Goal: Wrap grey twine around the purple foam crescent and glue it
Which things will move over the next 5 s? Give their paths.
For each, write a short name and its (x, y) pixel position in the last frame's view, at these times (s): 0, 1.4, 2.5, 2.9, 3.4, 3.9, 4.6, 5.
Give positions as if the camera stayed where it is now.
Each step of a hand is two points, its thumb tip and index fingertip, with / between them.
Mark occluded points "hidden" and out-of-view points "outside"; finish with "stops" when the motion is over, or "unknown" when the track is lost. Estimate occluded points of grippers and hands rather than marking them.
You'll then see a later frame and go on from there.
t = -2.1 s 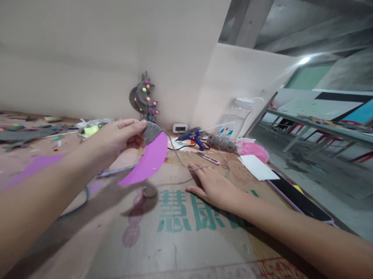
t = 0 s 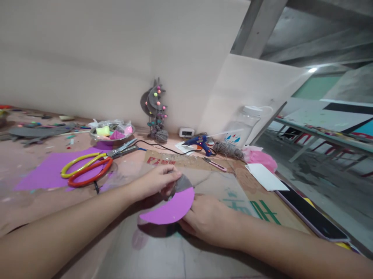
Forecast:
purple foam crescent partly wrapped in twine: (178, 205) (184, 186) (179, 179) (180, 182) (180, 183) (178, 178) (187, 174) (187, 171)
grey twine strand: hidden (191, 168) (204, 182) stops
left hand: (184, 170)/(175, 179) (179, 165)/(176, 169) (173, 157)/(169, 170) (175, 159)/(169, 170) (176, 159)/(170, 171) (171, 157)/(168, 171) (176, 160)/(172, 173) (180, 170)/(177, 181)

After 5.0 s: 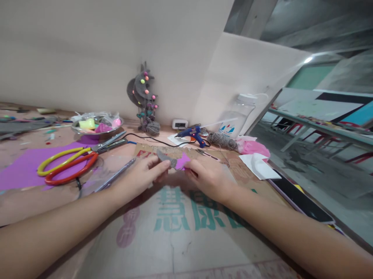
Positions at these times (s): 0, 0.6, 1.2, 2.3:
purple foam crescent partly wrapped in twine: (178, 163) (172, 156) (176, 160) (170, 158)
blue hot glue gun: (192, 133) (192, 133) (196, 132) (193, 170)
left hand: (169, 163)/(166, 173) (159, 152)/(161, 164) (162, 156)/(160, 161) (161, 155)/(156, 159)
right hand: (188, 169)/(186, 172) (212, 137)/(211, 135) (193, 139)/(195, 136) (190, 177)/(198, 177)

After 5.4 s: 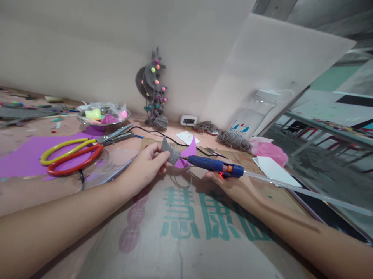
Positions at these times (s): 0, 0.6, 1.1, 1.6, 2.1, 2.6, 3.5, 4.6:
purple foam crescent partly wrapped in twine: (181, 160) (181, 160) (181, 160) (182, 161) (182, 161) (187, 165) (185, 155) (183, 150)
blue hot glue gun: (216, 166) (216, 164) (216, 164) (216, 164) (220, 152) (219, 127) (205, 130) (205, 130)
right hand: (205, 168)/(207, 165) (206, 168)/(207, 167) (206, 168)/(208, 167) (207, 167)/(210, 166) (213, 155)/(215, 169) (214, 131)/(213, 136) (207, 149)/(202, 147) (178, 179)/(177, 178)

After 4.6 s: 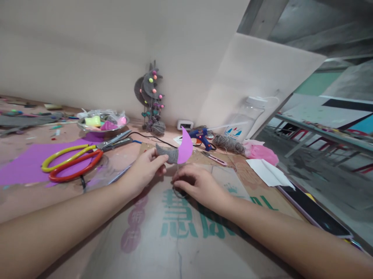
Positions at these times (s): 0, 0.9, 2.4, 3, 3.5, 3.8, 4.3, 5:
purple foam crescent partly wrapped in twine: (180, 154) (188, 176) (188, 177) (182, 181) (185, 184) (186, 186) (188, 186) (180, 181)
grey twine strand: (177, 190) (186, 167) (189, 171) (188, 173) (188, 173) (189, 174) (194, 170) (180, 177)
left hand: (170, 156)/(167, 160) (176, 170)/(183, 169) (176, 169)/(177, 156) (177, 164)/(173, 174) (179, 167)/(173, 177) (179, 168)/(175, 178) (179, 166)/(175, 176) (179, 163)/(172, 177)
right hand: (176, 182)/(175, 181) (189, 159)/(192, 166) (197, 168)/(196, 172) (194, 169)/(194, 173) (193, 166)/(194, 171) (193, 164)/(195, 168) (197, 158)/(195, 161) (183, 173)/(185, 181)

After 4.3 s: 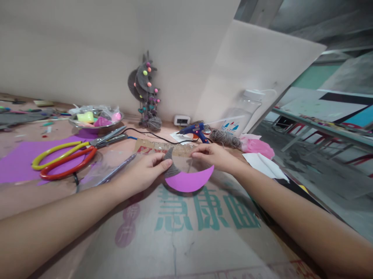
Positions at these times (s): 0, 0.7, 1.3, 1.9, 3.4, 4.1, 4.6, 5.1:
purple foam crescent partly wrapped in twine: (183, 181) (175, 176) (177, 171) (180, 178) (175, 172) stops
grey twine strand: (189, 164) (176, 172) (178, 167) hidden hidden hidden hidden hidden
pink thread snips: hidden (213, 154) (213, 154) (213, 154) (183, 166) stops
left hand: (174, 161)/(170, 171) (174, 158)/(168, 172) (171, 162)/(168, 174) (172, 162)/(167, 171) (171, 157)/(165, 165) stops
right hand: (193, 153)/(191, 155) (178, 167)/(181, 175) (181, 163)/(184, 171) (207, 143)/(204, 144) (184, 168)/(181, 161) (185, 168)/(182, 162) (185, 168)/(181, 163) (187, 167)/(183, 161)

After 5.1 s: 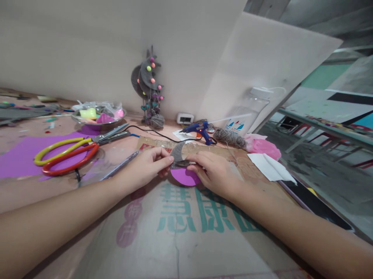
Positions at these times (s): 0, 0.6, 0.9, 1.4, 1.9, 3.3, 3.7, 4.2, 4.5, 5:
pink thread snips: (186, 164) (186, 164) (186, 164) (186, 167) (187, 165) (187, 165) (187, 166) (187, 165) (195, 198) (191, 195)
right hand: (190, 166)/(186, 160) (190, 166)/(186, 160) (190, 167)/(187, 160) (188, 168)/(186, 163) (190, 168)/(187, 161) (190, 167)/(187, 161) (189, 167)/(186, 163) (191, 169)/(187, 161) (186, 182)/(179, 163) (186, 187)/(188, 174)

